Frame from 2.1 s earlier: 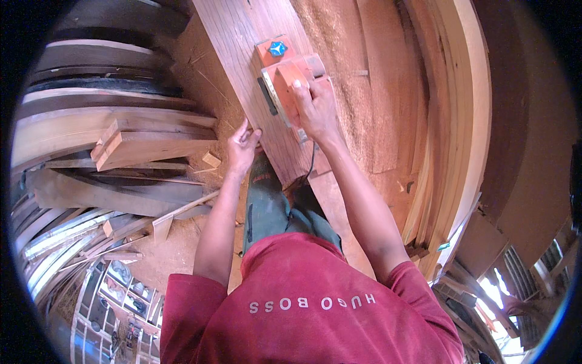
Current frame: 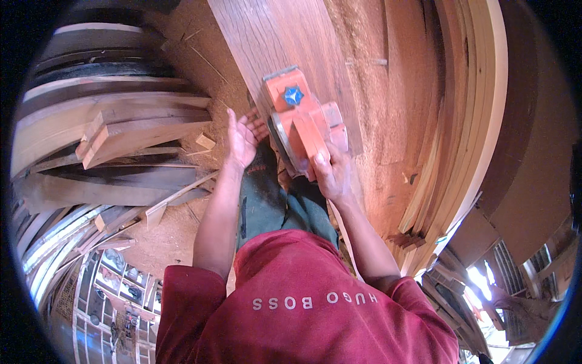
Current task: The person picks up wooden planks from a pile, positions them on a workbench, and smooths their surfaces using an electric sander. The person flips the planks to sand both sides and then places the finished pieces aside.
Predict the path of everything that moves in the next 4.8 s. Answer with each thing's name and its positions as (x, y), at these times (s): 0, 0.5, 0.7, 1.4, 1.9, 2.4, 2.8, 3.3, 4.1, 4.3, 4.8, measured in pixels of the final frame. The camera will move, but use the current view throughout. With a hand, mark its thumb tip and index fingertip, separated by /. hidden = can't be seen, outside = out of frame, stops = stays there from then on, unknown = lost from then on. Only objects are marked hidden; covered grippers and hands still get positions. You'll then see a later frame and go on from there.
orange electric hand planer with blue knob: (305, 123) outside outside (295, 36) (350, 170) (333, 73) outside outside (339, 64) (386, 203) (387, 256)
wide reddish wooden plank with notched end: (280, 56) (280, 56) (280, 56) (280, 56) (310, 81) (295, 27) (271, 3) (266, 10) (275, 40) stops
left hand: (228, 110)/(258, 110) (259, 113)/(264, 113) (260, 115)/(263, 113) (217, 53)/(233, 58) (215, 20)/(215, 35) (218, 24)/(219, 33) (222, 26)/(227, 37) (224, 27)/(229, 37) (230, 64)/(240, 65) (250, 116)/(261, 118) (256, 183)/(252, 175)
right hand: (312, 154)/(309, 152) outside outside (318, 21)/(317, 32) (361, 202)/(355, 198) (345, 92)/(340, 100) outside outside (377, 56)/(363, 64) (400, 219)/(393, 219) (378, 276)/(385, 267)

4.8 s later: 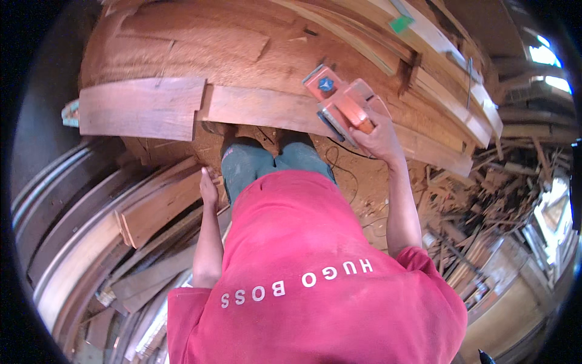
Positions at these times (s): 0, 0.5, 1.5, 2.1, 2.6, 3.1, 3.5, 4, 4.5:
orange electric hand planer with blue knob: (343, 103) (349, 125) (343, 127) (332, 127) stops
wide reddish wooden plank with notched end: (141, 107) (141, 107) (141, 107) (137, 106) (125, 136) (124, 198) (93, 181) (88, 172) (98, 150)
left hand: (203, 169)/(211, 168) (213, 169)/(219, 166) (192, 148)/(195, 150) (145, 125)/(160, 126) (130, 153)/(143, 144) (89, 208)/(100, 183) (80, 196)/(82, 170) (72, 188)/(77, 160) (74, 167)/(78, 150)
right hand: (352, 131)/(354, 115) (361, 141)/(357, 121) (356, 122)/(357, 106) (274, 150)/(271, 138) (221, 146)/(205, 128) (199, 197)/(172, 186) (161, 209)/(136, 184) (158, 202)/(138, 171) (154, 192)/(143, 153)

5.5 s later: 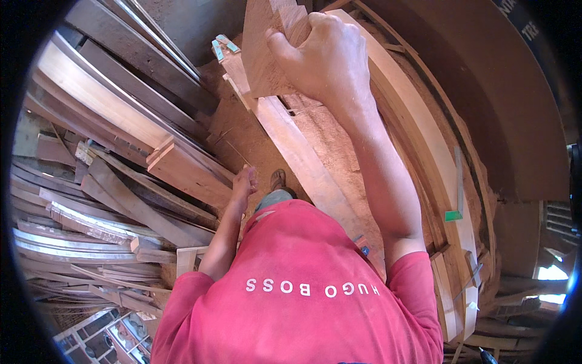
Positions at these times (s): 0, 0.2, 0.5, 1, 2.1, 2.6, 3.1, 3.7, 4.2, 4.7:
wide reddish wooden plank with notched end: (266, 47) (267, 43) (268, 37) (265, 33) (251, 39) (246, 41) (277, 89) (295, 145) (290, 152) (299, 182)
left hand: (247, 166)/(255, 168) (253, 165)/(259, 169) (263, 160)/(270, 164) (262, 166)/(268, 170) (261, 170)/(268, 175) (259, 173)/(266, 177) (256, 164)/(265, 167) (244, 92)/(250, 98) (248, 124)/(254, 125) (241, 118)/(245, 119)
right hand: (273, 37)/(307, 39) (278, 46)/(309, 48) (278, 54)/(311, 59) (267, 63)/(295, 60) (247, 70)/(285, 66) (252, 68)/(279, 61) (312, 135)/(333, 124) (357, 218)/(368, 203) (369, 214)/(370, 200) (340, 241)/(348, 232)

